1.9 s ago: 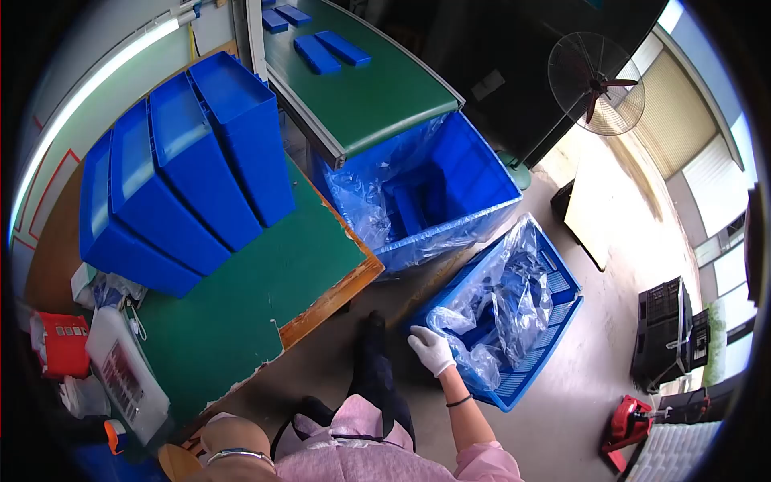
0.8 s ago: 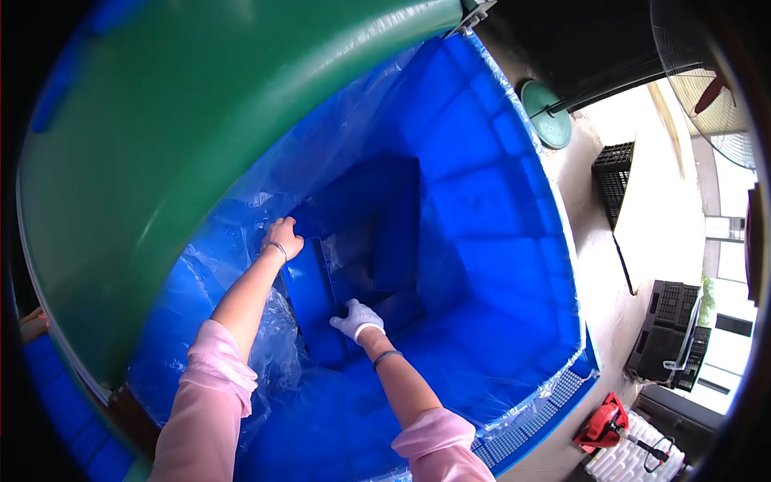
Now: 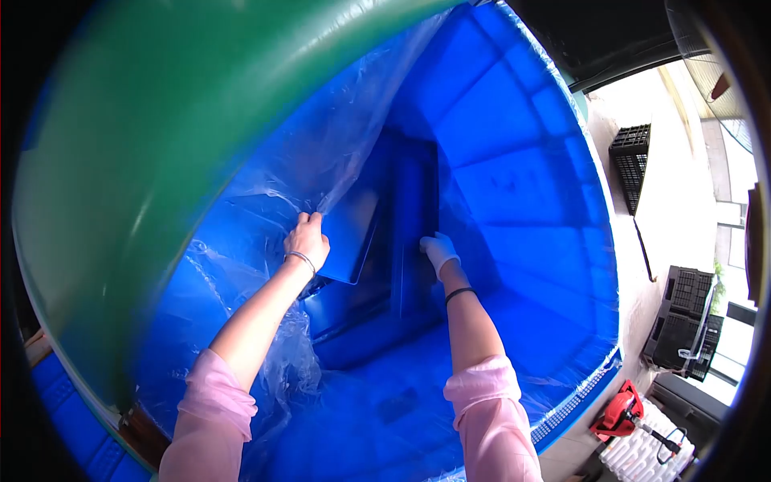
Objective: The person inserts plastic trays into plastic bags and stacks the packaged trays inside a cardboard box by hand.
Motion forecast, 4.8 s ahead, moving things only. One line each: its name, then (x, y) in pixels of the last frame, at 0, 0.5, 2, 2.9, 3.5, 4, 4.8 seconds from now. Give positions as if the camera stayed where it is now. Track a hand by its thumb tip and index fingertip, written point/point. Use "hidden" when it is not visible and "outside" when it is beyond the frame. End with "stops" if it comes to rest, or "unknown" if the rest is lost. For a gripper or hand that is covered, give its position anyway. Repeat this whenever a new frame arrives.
shallow blue plastic tray: (413, 223) (462, 302) hidden hidden hidden hidden outside
shallow blue plastic tray: (349, 235) (298, 379) outside stops
left hand: (319, 235)/(317, 218) (263, 386)/(247, 332) unknown
right hand: (422, 239)/(418, 238) (485, 309)/(480, 312) unknown

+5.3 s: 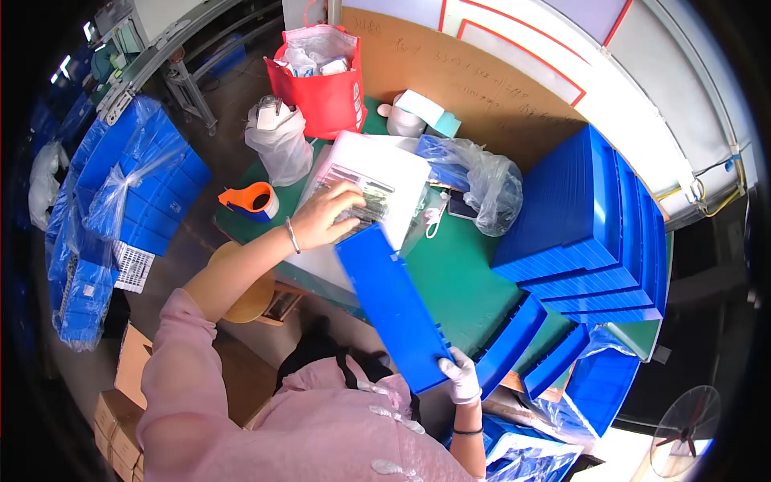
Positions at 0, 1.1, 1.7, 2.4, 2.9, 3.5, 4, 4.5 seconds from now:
shallow blue plastic tray: (395, 308) (407, 323) (389, 351) (385, 342) (377, 302) (375, 242) (361, 260) (311, 332)
clear printed plastic bag: (359, 205) (346, 228) (370, 220) (359, 218) (386, 268) (354, 248) (350, 225) (322, 311)
left hand: (356, 223)/(359, 207) (344, 276)/(343, 272) (379, 264)/(380, 263) (373, 252)/(372, 253) (357, 298)/(353, 278) (347, 310)/(327, 315) (394, 220)/(368, 235) (259, 259)/(270, 258)
right hand: (441, 362)/(437, 352) (406, 388)/(406, 374) (391, 401)/(393, 389) (376, 405)/(392, 397) (379, 363)/(381, 351) (401, 288)/(389, 280) (417, 261)/(439, 239) (400, 341)/(396, 331)

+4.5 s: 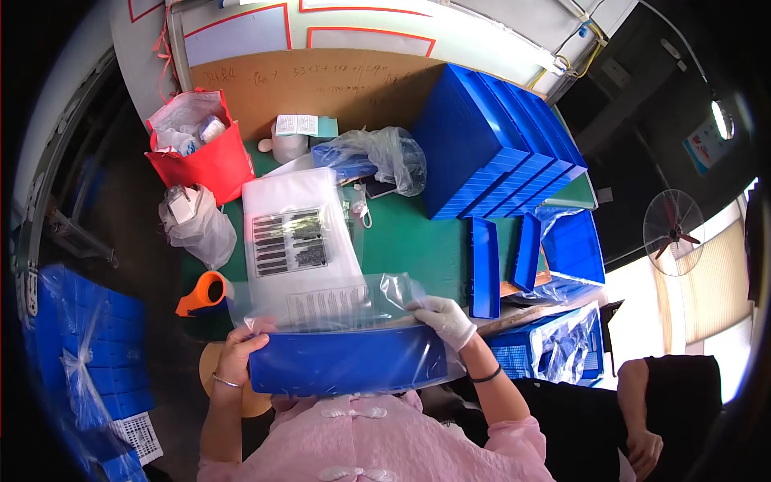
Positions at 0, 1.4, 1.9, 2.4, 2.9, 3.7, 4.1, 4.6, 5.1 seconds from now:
shallow blue plastic tray: (349, 359) (462, 233) (442, 235) (407, 237) stops
shallow blue plastic tray: (484, 268) (491, 271) (434, 258) (362, 246) (385, 236) (394, 334) (362, 295) (330, 281) (330, 276)
clear printed plastic bag: (343, 337) (469, 233) (446, 233) (405, 234) stops
clear printed plastic bag: hidden (290, 242) (290, 242) (290, 242) (290, 242) (300, 240) (328, 265) (312, 270) (319, 281)
left hand: (263, 335)/(271, 328) (440, 243)/(441, 238) (436, 258)/(441, 246) (343, 250)/(345, 247) (322, 334)/(313, 328) (326, 267)/(323, 269) (360, 314)/(355, 303) (335, 329)/(335, 326) (361, 348)/(363, 351)
right hand: (417, 314)/(407, 310) (492, 319)/(498, 311) (472, 325)/(475, 304) (416, 313)/(414, 288) (439, 293)/(433, 267) (447, 371)/(441, 351) (412, 338)/(403, 320) (389, 312)/(379, 297) (386, 307)/(380, 295)

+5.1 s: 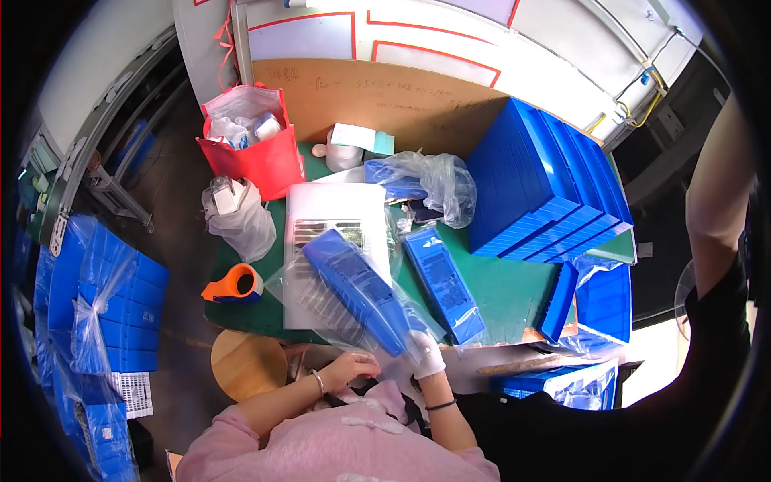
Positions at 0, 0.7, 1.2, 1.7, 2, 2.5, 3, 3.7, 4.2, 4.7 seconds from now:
shallow blue plastic tray: (361, 292) (358, 311) (343, 364) (343, 396) (422, 295) (438, 287) (449, 284) stops
shallow blue plastic tray: (558, 301) (558, 301) (558, 301) (558, 301) (558, 301) (558, 301) (552, 321) (381, 265) (355, 261) (356, 259)
clear printed plastic bag: (349, 295) (346, 282) (346, 336) (344, 394) (423, 293) (440, 288) (451, 286) stops
left hand: (376, 370)/(378, 372) (369, 273)/(382, 283) (252, 318)/(265, 321) (256, 399)/(266, 378) (398, 234)/(390, 240) (431, 227)/(424, 211) (439, 271)/(441, 264) (373, 272)/(353, 238) (340, 271)/(337, 263) (347, 273)/(341, 271)
right hand: (410, 334)/(407, 321) (412, 297)/(419, 275) (432, 329)/(425, 331) (423, 427)/(427, 405) (481, 327)/(484, 324) (506, 311)/(521, 315) (536, 361)/(533, 358) (391, 341)/(395, 322) (370, 336)/(378, 320) (372, 330)/(389, 311)

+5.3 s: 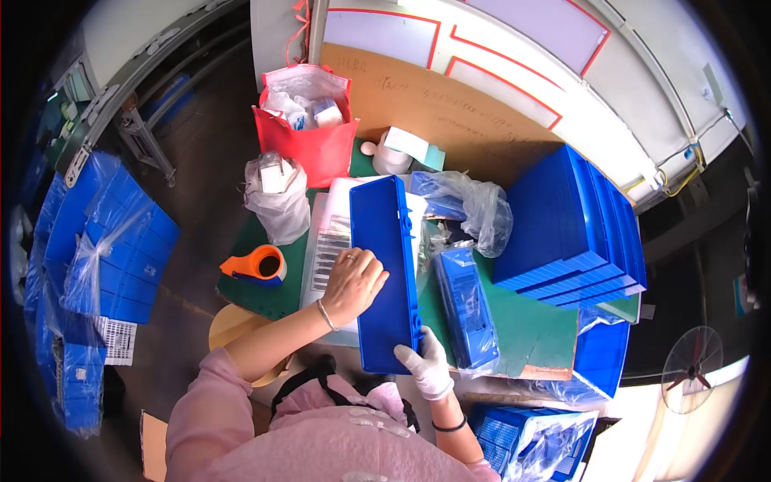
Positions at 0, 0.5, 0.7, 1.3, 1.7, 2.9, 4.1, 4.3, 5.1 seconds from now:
shallow blue plastic tray: (385, 275) (432, 313) (440, 335) (415, 376) (412, 375) (442, 253) (416, 394) (464, 351) (466, 304)
clear printed plastic bag: (334, 255) (355, 261) (358, 264) (362, 260) (365, 259) (425, 237) (405, 393) (452, 352) (463, 305)
left hand: (386, 276)/(375, 272) (345, 328)/(340, 318) (346, 330)/(343, 322) (377, 303)/(375, 302) (392, 318)/(386, 315) (473, 208)/(472, 217) (338, 384)/(359, 352) (445, 293)/(445, 280) (376, 288)/(370, 258)
right hand: (398, 347)/(404, 331) (439, 369)/(441, 358) (444, 388)/(444, 376) (435, 427)/(437, 415) (434, 418)/(430, 408) (477, 252)/(517, 201) (470, 447)/(470, 428) (489, 410)/(494, 401) (492, 346)/(511, 341)

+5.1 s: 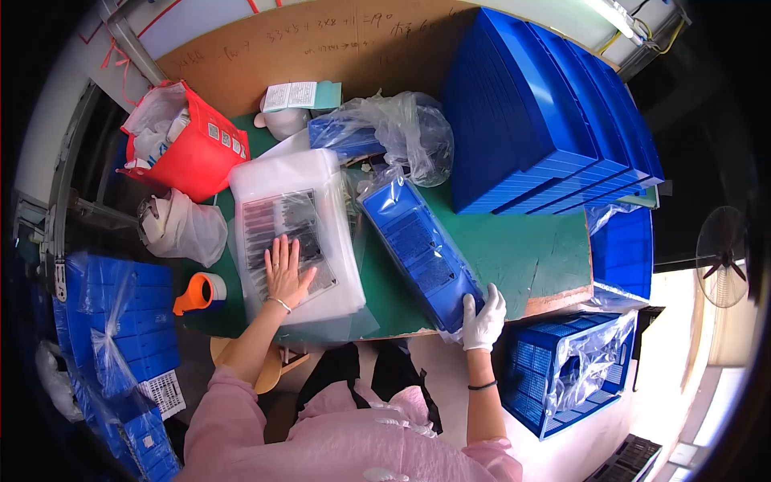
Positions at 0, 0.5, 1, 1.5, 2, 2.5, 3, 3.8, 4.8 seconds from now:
shallow blue plastic tray: (422, 253) (423, 254) (429, 259) (432, 269) stops
clear printed plastic bag: (422, 253) (423, 254) (432, 261) (433, 271) stops
shallow blue plastic tray: hidden hidden hidden (625, 171) (625, 171) (625, 171) (629, 169) (619, 240) (570, 351)
shallow blue plastic tray: hidden hidden hidden (637, 175) (637, 175) (637, 175) (638, 169) (640, 241) (584, 308)
left hand: (313, 269)/(294, 240) (377, 204)/(370, 177) (393, 200)/(388, 192) (377, 196)/(361, 171) (581, 275)/(583, 266) (586, 262)/(583, 253) (634, 202)/(631, 180) (608, 291)/(618, 272) (569, 329)/(569, 319)
right hand: (468, 297)/(493, 285) (484, 289)/(499, 290) (491, 295)/(484, 292) (526, 320)/(526, 314) (627, 281)/(627, 279) (576, 256)/(574, 254) (632, 189)/(644, 178) (639, 271)/(645, 253) (595, 343)/(601, 317)

